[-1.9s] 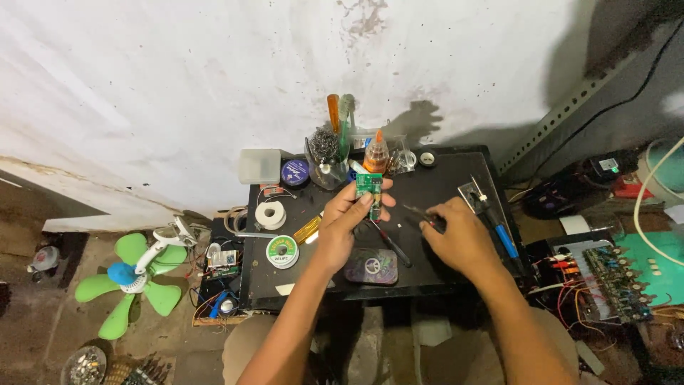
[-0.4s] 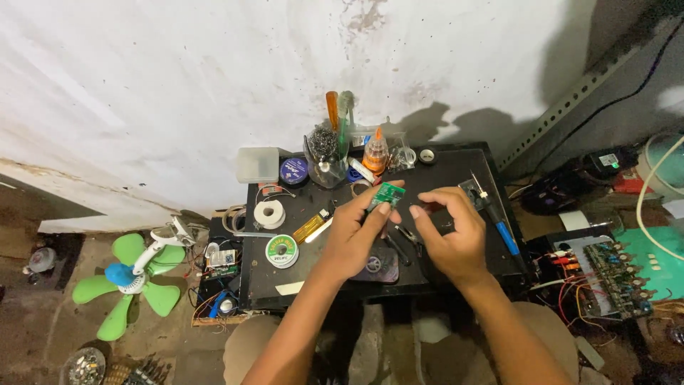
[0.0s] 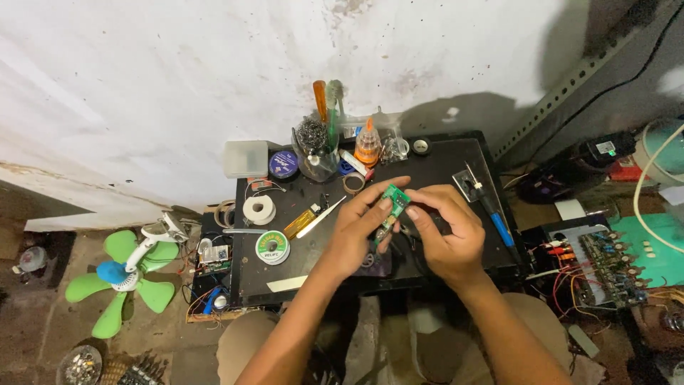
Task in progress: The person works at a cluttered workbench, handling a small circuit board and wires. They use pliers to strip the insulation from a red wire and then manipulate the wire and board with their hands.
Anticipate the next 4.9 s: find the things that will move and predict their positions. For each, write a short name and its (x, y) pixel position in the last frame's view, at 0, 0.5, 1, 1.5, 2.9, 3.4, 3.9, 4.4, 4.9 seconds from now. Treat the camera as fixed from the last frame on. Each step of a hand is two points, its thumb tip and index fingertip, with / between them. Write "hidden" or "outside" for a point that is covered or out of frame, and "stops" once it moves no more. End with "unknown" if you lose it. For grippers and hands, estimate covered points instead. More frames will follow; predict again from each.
small green circuit board: (391, 207) (389, 228) (388, 230) (390, 221) (401, 213) (395, 214) (396, 214) (396, 215) (394, 208)
left hand: (386, 201)/(403, 179) (395, 211)/(416, 191) (397, 212)/(414, 192) (391, 207)/(416, 199) (405, 217)/(405, 186) (411, 227)/(404, 189) (423, 243)/(403, 184) (424, 242)/(400, 185) (422, 228)/(391, 177)
right hand: (409, 203)/(408, 191) (412, 209)/(408, 203) (414, 210)/(409, 208) (416, 204)/(414, 200) (420, 205)/(415, 204) (426, 200)/(421, 202) (426, 197)/(424, 200) (424, 198)/(420, 199) (426, 203)/(419, 183)

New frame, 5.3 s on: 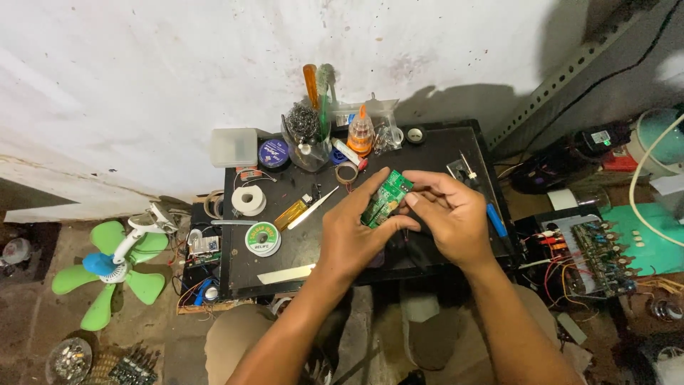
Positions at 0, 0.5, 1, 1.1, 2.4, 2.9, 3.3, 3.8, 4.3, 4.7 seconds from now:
left hand: (416, 223)/(384, 168) (405, 210)/(389, 171) (401, 206)/(389, 169) (400, 206)/(389, 169) (375, 190)/(358, 175) (383, 199)/(357, 172) (383, 197)/(358, 171) (386, 201)/(364, 176) (384, 203)/(365, 179) (376, 196)/(363, 176)
right hand: (410, 198)/(408, 175) (410, 194)/(411, 176) (405, 197)/(404, 183) (405, 196)/(404, 182) (388, 209)/(389, 213) (402, 211)/(397, 217) (402, 209)/(399, 221) (404, 209)/(401, 222) (406, 210)/(402, 219) (398, 212)/(395, 216)

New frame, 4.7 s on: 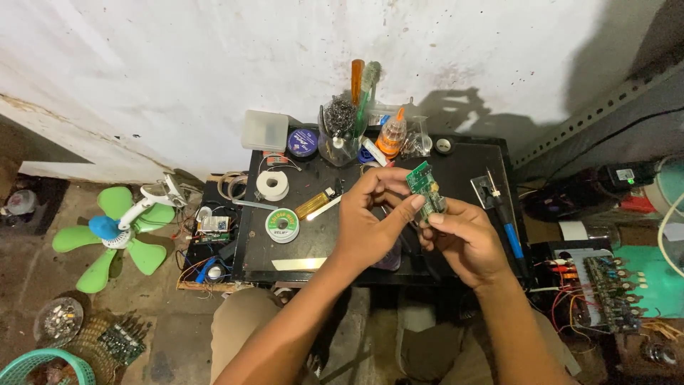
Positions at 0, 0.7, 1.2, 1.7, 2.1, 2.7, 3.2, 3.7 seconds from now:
small green circuit board: (425, 191) (419, 189) (417, 184) (402, 185) (411, 217) (327, 163) (195, 217) hidden
left hand: (420, 198)/(408, 176) (412, 189)/(404, 171) (403, 184)/(398, 177) (388, 184)/(379, 175) (391, 215)/(395, 206) (318, 191)/(330, 152) (184, 224)/(190, 220) (203, 230)/(213, 220)
right hand: (431, 218)/(427, 221) (419, 213)/(426, 229) (427, 204)/(433, 212) (437, 204)/(429, 198) (431, 198)/(422, 191) (411, 195)/(414, 181) (381, 211)/(380, 206) (363, 216)/(363, 212)

